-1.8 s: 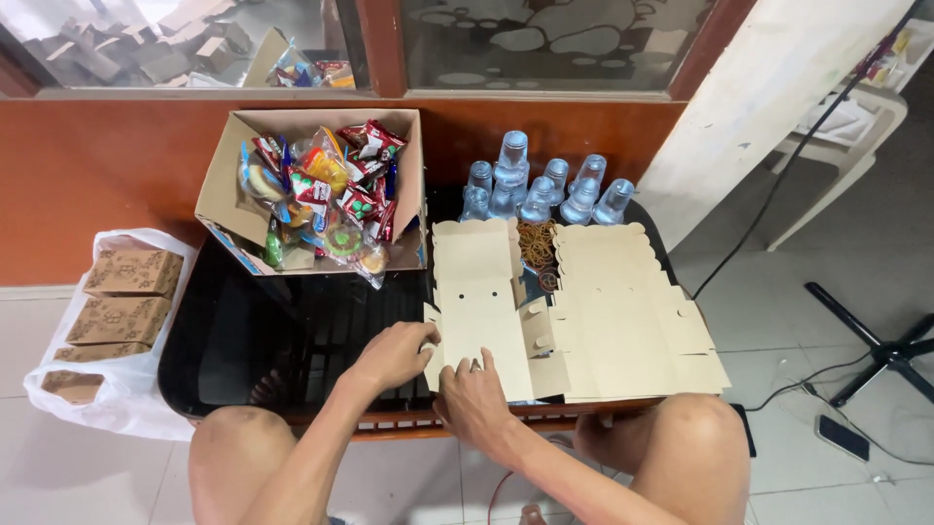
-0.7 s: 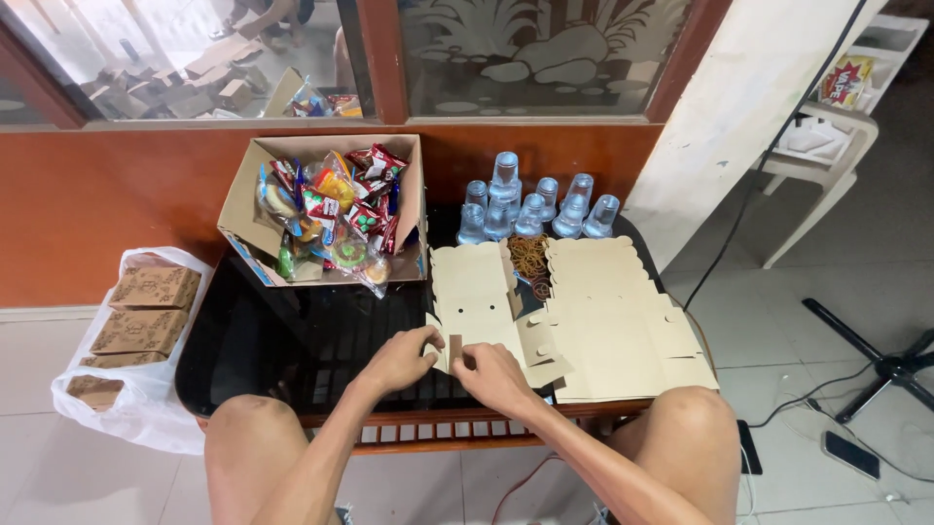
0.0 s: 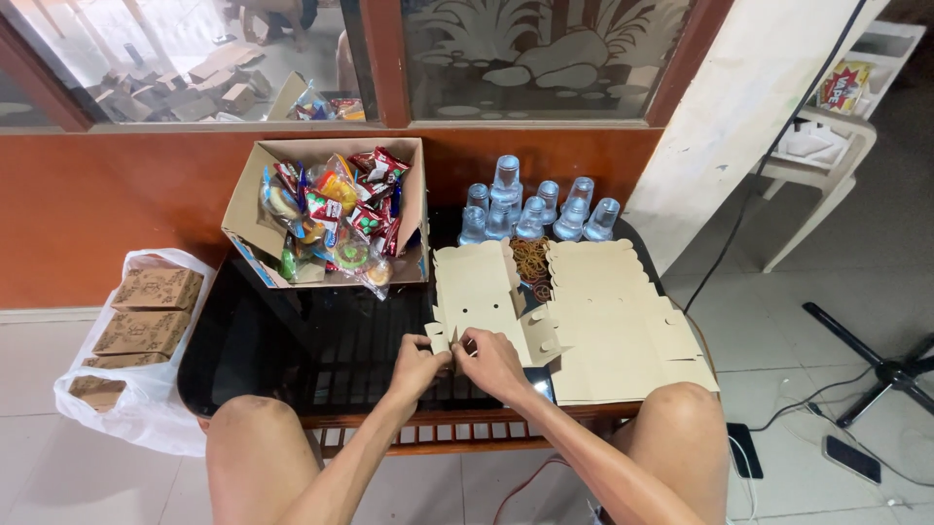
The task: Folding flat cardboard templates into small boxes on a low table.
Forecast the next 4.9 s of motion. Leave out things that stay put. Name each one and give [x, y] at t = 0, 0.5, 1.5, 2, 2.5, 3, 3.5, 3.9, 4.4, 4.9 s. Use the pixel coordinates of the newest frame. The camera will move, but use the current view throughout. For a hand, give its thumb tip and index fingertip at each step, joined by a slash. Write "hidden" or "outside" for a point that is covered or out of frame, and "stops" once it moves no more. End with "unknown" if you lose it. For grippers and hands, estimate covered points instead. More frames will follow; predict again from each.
left hand: [452, 358]/[431, 344] [451, 350]/[448, 356] [458, 344]/[459, 352] [460, 347]/[459, 354] [457, 349]/[457, 356] [450, 345]/[453, 351] [451, 350]/[454, 356] [451, 356]/[454, 358] [451, 354]/[451, 357] [445, 353]/[435, 368]

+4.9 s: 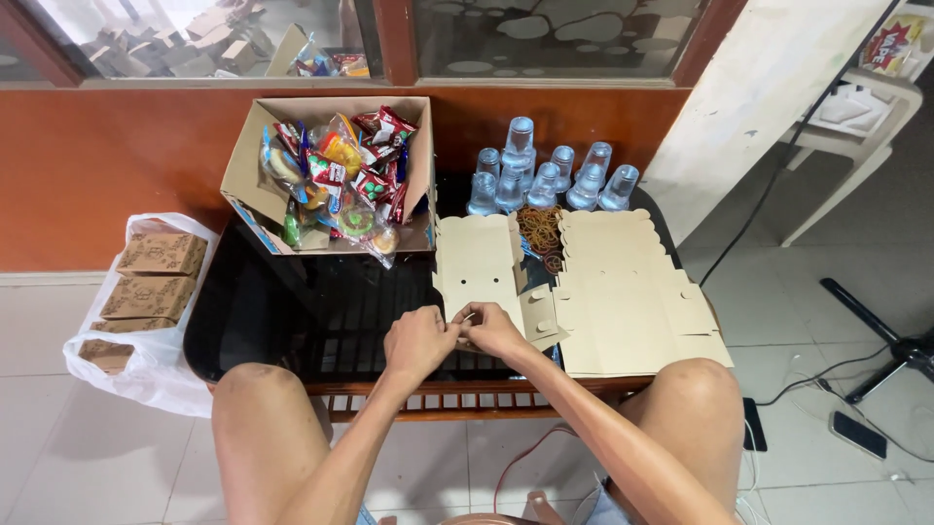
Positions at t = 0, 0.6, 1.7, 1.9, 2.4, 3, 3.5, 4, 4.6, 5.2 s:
brown cardboard box template: [480, 284] [470, 288] [462, 278] stops
left hand: [449, 326]/[439, 341] [422, 331]/[414, 335] [496, 334]/[491, 333] [484, 326]/[479, 307] [484, 341]/[480, 315] [482, 332]/[483, 318] [478, 334]/[480, 319] stops
right hand: [455, 332]/[452, 327] [536, 295]/[546, 285] [523, 332]/[533, 337] [512, 331]/[521, 334] [491, 321]/[502, 310] [483, 322]/[499, 310] [493, 318]/[498, 314] [492, 321]/[499, 317] [485, 322]/[489, 325] [485, 317]/[491, 329]

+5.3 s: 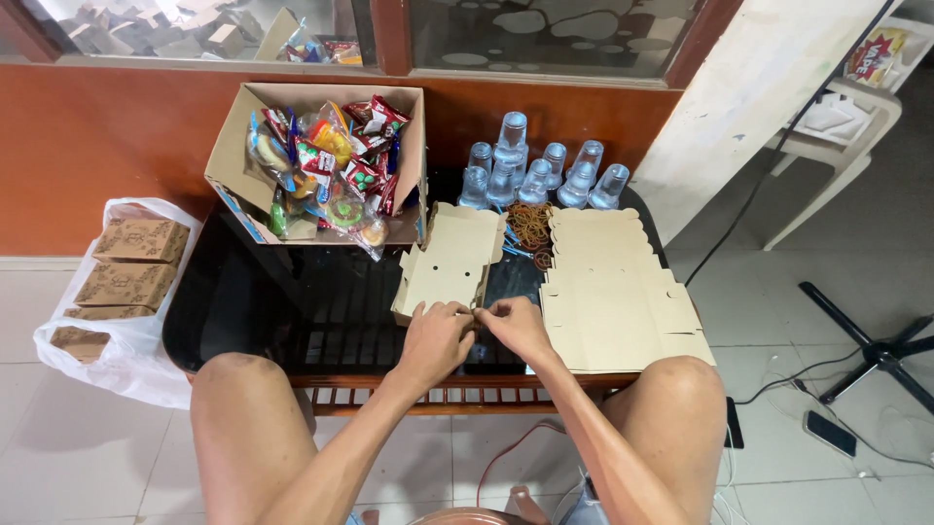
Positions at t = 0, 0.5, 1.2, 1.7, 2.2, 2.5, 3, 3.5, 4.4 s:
brown cardboard box template: [451, 271] [452, 272] [465, 282] [465, 283] [469, 286] [474, 287] [475, 286] [495, 293] [503, 310]
left hand: [470, 334]/[471, 324] [465, 343]/[472, 332] [437, 302]/[409, 280] [438, 303]/[440, 280] [446, 295]/[439, 291] [457, 308]/[438, 311] [460, 324]/[440, 335] [458, 339]/[457, 329] [458, 316]/[459, 323]
right hand: [475, 311]/[481, 325] [479, 317]/[487, 333] [507, 336]/[517, 337] [495, 316]/[513, 309] [462, 353]/[463, 337] [464, 349]/[469, 336] [471, 314]/[461, 305] [464, 298]/[450, 296] [472, 310]/[469, 303]

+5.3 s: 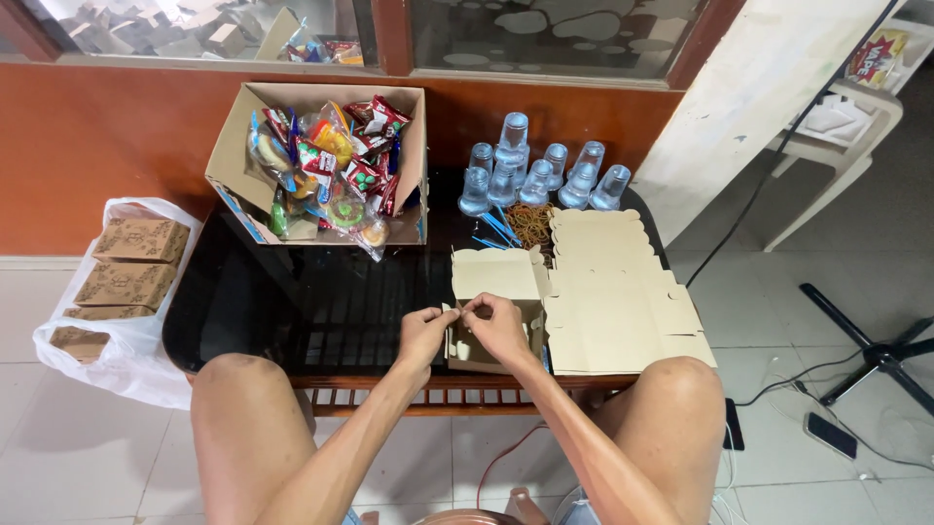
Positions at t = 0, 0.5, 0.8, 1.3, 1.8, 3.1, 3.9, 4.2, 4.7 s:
brown cardboard box template: [498, 306] [497, 305] [500, 304] [500, 304] [499, 305] [499, 305] [501, 307] [497, 305] [476, 301]
left hand: [457, 315]/[454, 322] [457, 312]/[455, 320] [450, 307]/[456, 313] [450, 308]/[454, 315] [444, 308]/[453, 312] [453, 310]/[458, 315] [454, 314]/[457, 313] [455, 312]/[455, 312] [434, 309]/[426, 319]
right hand: [464, 316]/[460, 310] [462, 319]/[460, 312] [463, 316]/[463, 309] [460, 315]/[459, 308] [459, 317]/[460, 309] [466, 317]/[463, 313] [467, 312]/[463, 314] [461, 318]/[455, 315] [481, 295]/[478, 290]

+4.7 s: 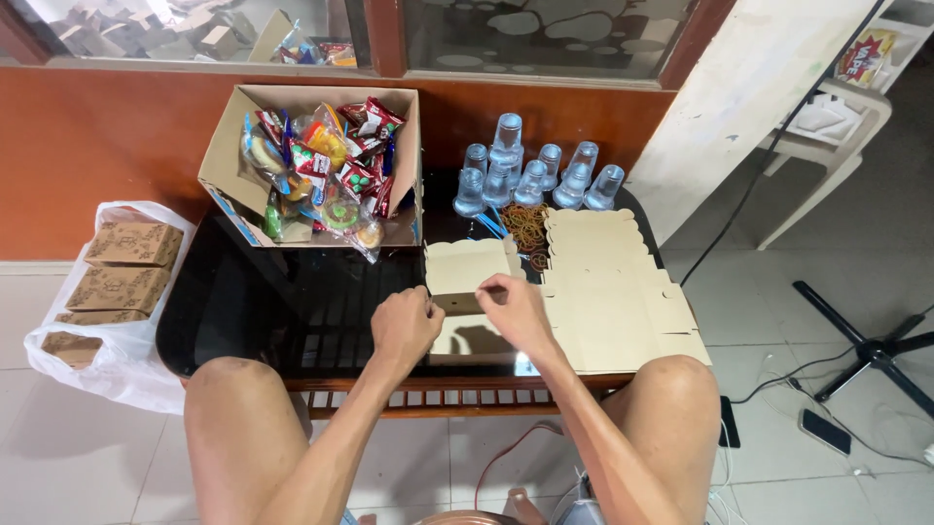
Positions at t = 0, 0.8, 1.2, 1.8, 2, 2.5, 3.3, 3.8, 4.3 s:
brown cardboard box template: [471, 302] [439, 304] [445, 301] [443, 303] [442, 303] [436, 303] stops
left hand: [430, 309]/[422, 320] [486, 348]/[486, 320] [485, 358]/[491, 334] [478, 366]/[471, 353] [482, 358]/[465, 355] [467, 313]/[465, 312] [460, 319]/[461, 319] [462, 317]/[464, 318] [467, 323]/[471, 317]
right hand: [477, 295]/[473, 291] [487, 315]/[489, 320] [493, 300]/[491, 295] [482, 318]/[488, 320] [477, 324]/[484, 326] [468, 317]/[475, 329] [470, 320]/[483, 307] stops

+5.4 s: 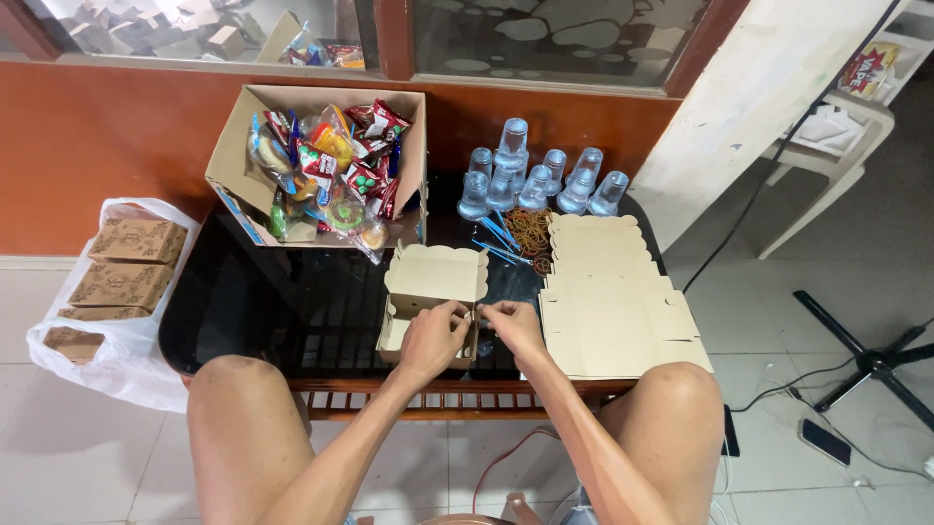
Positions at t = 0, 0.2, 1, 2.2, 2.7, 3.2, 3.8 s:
brown cardboard box template: [433, 303] [434, 303] [436, 304] [459, 308] stops
left hand: [467, 321]/[468, 316] [467, 324]/[471, 319] [462, 329]/[466, 322] [424, 313]/[411, 322] [439, 306]/[419, 303] [434, 279]/[416, 258] [422, 280]/[417, 250]
right hand: [477, 307]/[480, 315] [474, 309]/[477, 315] [475, 304]/[478, 318] [499, 318]/[506, 328] [480, 296]/[503, 300] [506, 276]/[511, 268] [520, 273]/[530, 246]

